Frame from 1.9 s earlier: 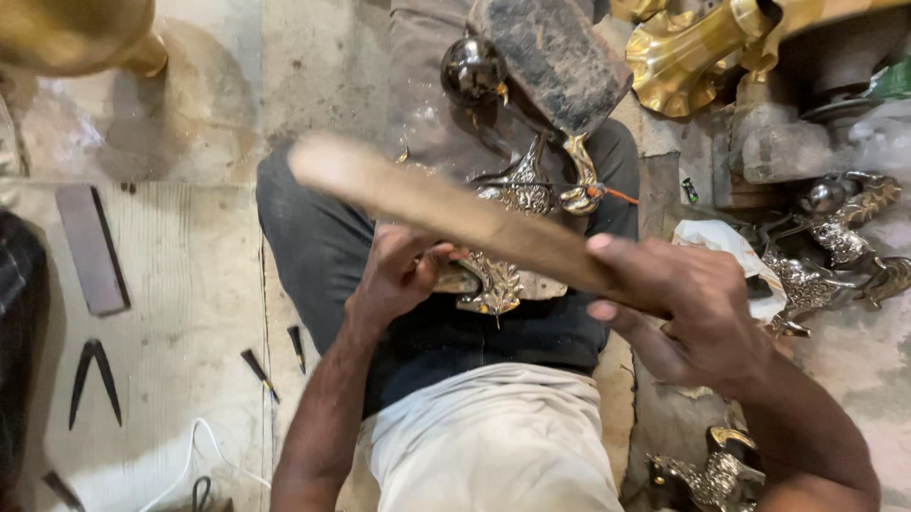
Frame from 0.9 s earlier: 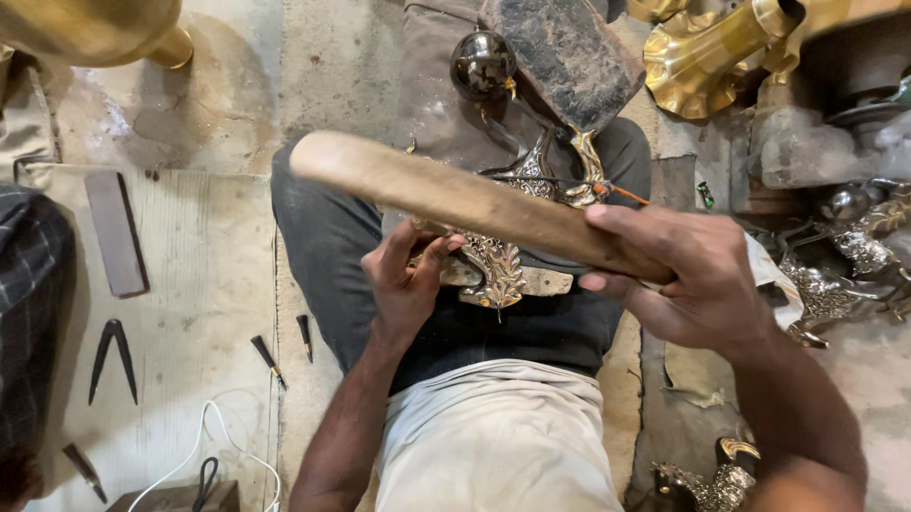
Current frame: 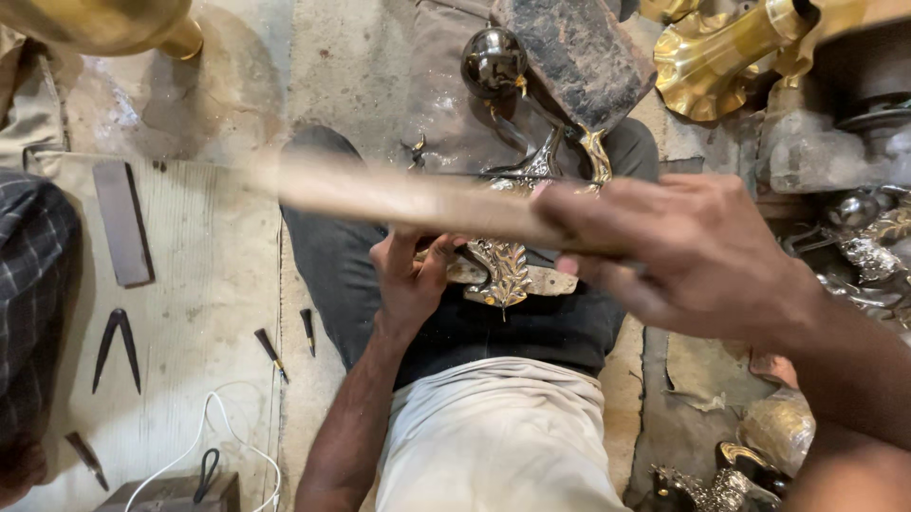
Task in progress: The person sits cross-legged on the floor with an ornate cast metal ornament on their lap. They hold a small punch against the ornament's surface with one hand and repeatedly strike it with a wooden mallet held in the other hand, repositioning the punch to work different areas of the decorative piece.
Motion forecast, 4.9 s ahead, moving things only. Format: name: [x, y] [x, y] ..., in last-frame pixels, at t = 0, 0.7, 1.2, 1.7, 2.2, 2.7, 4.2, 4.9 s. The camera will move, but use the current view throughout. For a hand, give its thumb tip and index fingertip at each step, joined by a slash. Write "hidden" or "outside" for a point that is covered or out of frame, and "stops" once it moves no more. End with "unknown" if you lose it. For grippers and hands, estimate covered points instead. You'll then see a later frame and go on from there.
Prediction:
flat wooden mallet stick: [463, 208] [411, 171] [405, 193] [426, 200] [462, 219] [470, 232] [423, 197] [433, 225]
left hand: [452, 230]/[442, 220] [451, 236]/[439, 227] [442, 244]/[432, 231] [444, 247]/[438, 231] [442, 246]/[438, 228] [441, 245]/[437, 233] [443, 248]/[433, 238] [438, 244]/[431, 225]
right hand: [580, 256]/[551, 206] [575, 264]/[570, 177] [581, 271]/[566, 191] [572, 272]/[549, 186] [581, 276]/[553, 210] [582, 288]/[552, 214] [582, 276]/[582, 184] [594, 279]/[560, 210]

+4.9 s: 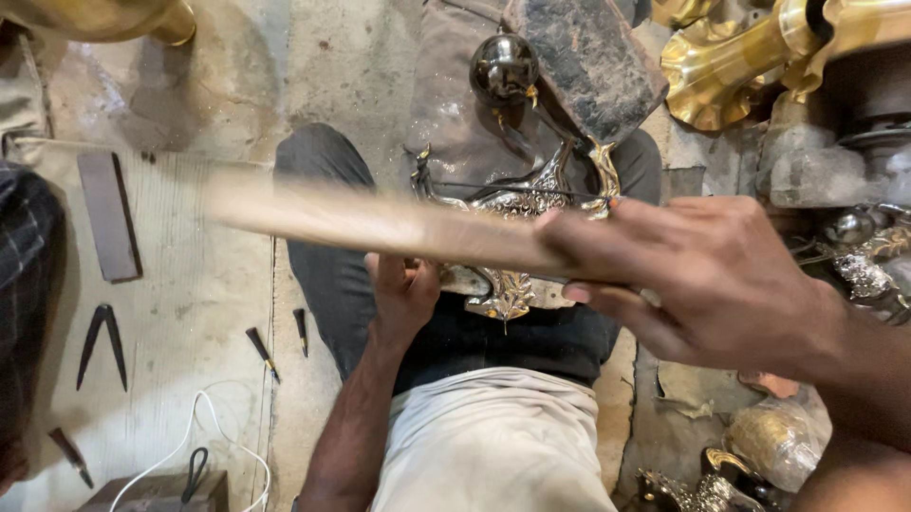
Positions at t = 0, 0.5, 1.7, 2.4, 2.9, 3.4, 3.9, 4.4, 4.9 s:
flat wooden mallet stick: [434, 232] [376, 187] [354, 225] [431, 243] [631, 74] [491, 58] [495, 111] [461, 152] [463, 188]
left hand: [436, 245]/[429, 225] [440, 248]/[427, 228] [426, 255]/[420, 235] [435, 249]/[428, 226] [448, 229]/[442, 189] [446, 238]/[442, 206] [440, 236]/[440, 211] [441, 234]/[441, 210] [440, 238]/[444, 217]
right hand: [595, 292]/[565, 222] [605, 302]/[603, 207] [570, 307]/[559, 223] [568, 308]/[573, 226] [563, 171]/[590, 154] [571, 106]/[581, 44] [598, 113]/[583, 49] [561, 119]/[548, 85] [572, 135]/[551, 105]

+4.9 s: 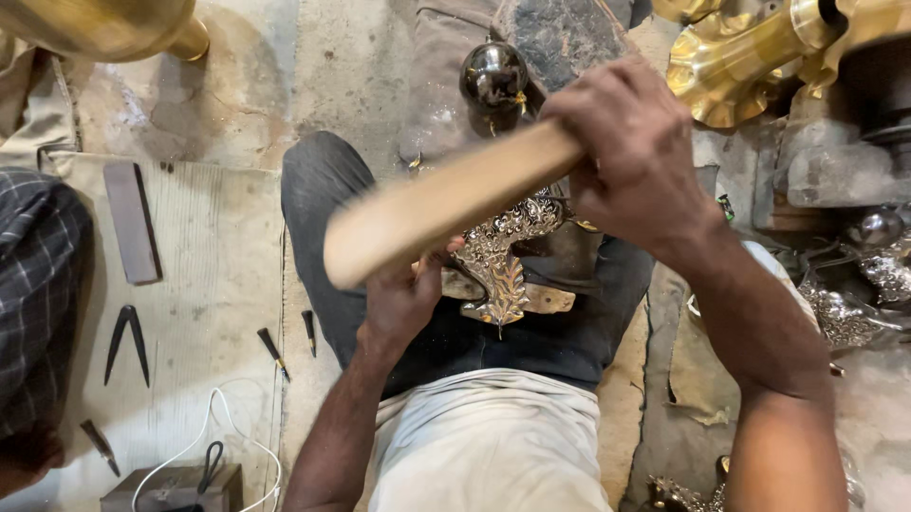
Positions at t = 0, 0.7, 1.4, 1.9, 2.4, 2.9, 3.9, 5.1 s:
flat wooden mallet stick: [463, 192] [469, 187] [455, 166] [456, 163] [503, 92] [480, 121] [449, 175] [520, 80]
right hand: [572, 138]/[549, 108] [567, 155]/[548, 128] [563, 156]/[559, 114] [568, 170]/[558, 121] [564, 180]/[587, 107] [572, 171]/[575, 130] [565, 165]/[550, 119] [570, 160]/[603, 106]

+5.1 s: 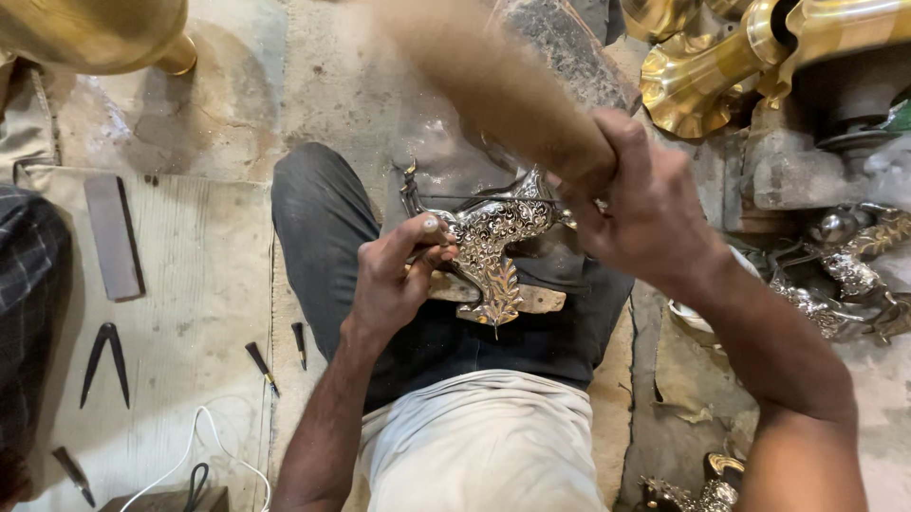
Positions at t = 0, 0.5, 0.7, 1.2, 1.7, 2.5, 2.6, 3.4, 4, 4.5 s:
flat wooden mallet stick: [505, 92] [508, 180] [572, 134] [567, 204] [597, 200] [555, 231] [634, 206] [565, 222] [634, 213] [619, 209]
small metal punch: [440, 230] [363, 202] [423, 191] [492, 223] [511, 232] stops
left hand: [429, 248]/[435, 225] [405, 227]/[377, 183] [445, 231]/[439, 183] [469, 252]/[517, 215] [469, 254]/[510, 219] [473, 252]/[517, 218] [474, 252]/[519, 220] [472, 250]/[519, 218] [470, 248]/[520, 217] [463, 249]/[513, 214]
right hand: [556, 168]/[583, 116] [578, 202]/[597, 167] [589, 242]/[614, 190] [591, 301]/[627, 249] [607, 316]/[645, 258] [589, 324]/[622, 272] [621, 315]/[671, 257] [605, 309]/[631, 255] [648, 299]/[673, 243] [640, 294]/[666, 234]

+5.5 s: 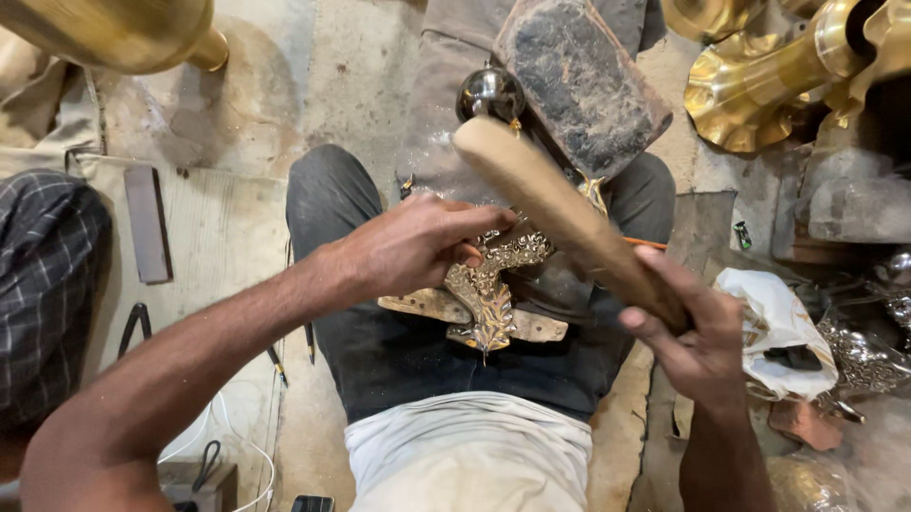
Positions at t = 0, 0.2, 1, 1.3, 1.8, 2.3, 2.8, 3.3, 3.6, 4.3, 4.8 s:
flat wooden mallet stick: [569, 220] [566, 220] [556, 214] [554, 219] [552, 223] [677, 167] [657, 180] [643, 162] [746, 136] [591, 166] [548, 208]
left hand: [477, 256]/[516, 217] [474, 256]/[513, 219] [476, 255]/[510, 214] [469, 255]/[500, 212] [467, 259]/[503, 217] [437, 257]/[497, 221] [439, 259]/[499, 221] [439, 253]/[493, 216] [442, 249]/[494, 218] [442, 252]/[493, 211] [445, 245]/[492, 210]
right hand: [614, 320]/[639, 260] [616, 315]/[639, 253] [610, 315]/[628, 250] [614, 324]/[631, 258] [605, 320]/[624, 256] [664, 312]/[708, 242] [647, 301]/[684, 227] [675, 304]/[710, 226] [703, 308]/[759, 231] [656, 296]/[687, 231] [613, 311]/[631, 238]

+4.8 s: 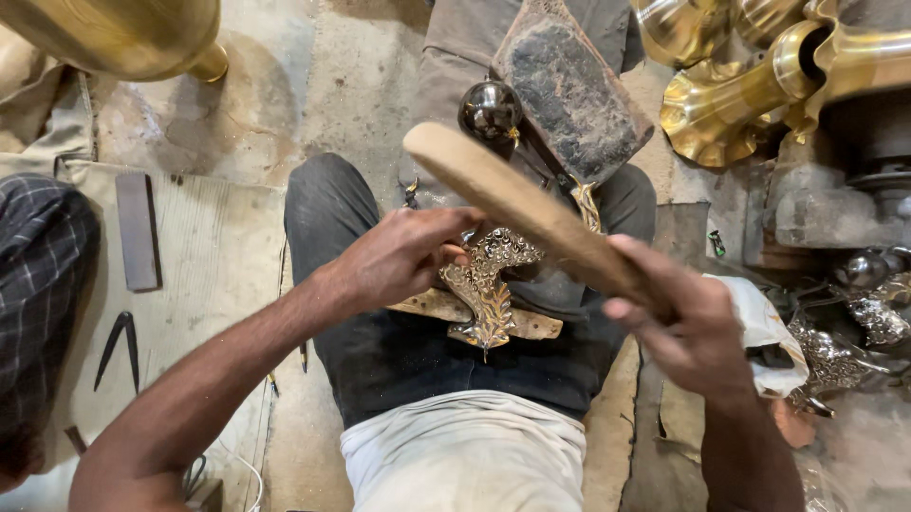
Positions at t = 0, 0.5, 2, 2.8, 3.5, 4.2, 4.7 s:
flat wooden mallet stick: [538, 216] [546, 228] [571, 203] [556, 204] [729, 158] [576, 213] [574, 215]
small metal punch: [477, 232] hidden [498, 225] [496, 225] [512, 220] [502, 227] [504, 229]
left hand: [439, 252]/[486, 218] [461, 233]/[462, 216] [479, 247]/[516, 205] [481, 247]/[518, 207] [480, 252]/[525, 209] [471, 243]/[537, 206] [465, 238]/[533, 213]
right hand: [602, 314]/[616, 244] [614, 326]/[633, 256] [633, 300]/[649, 232] [614, 308]/[635, 234] [694, 285]/[748, 224] [624, 321]/[646, 259] [620, 326]/[643, 262]

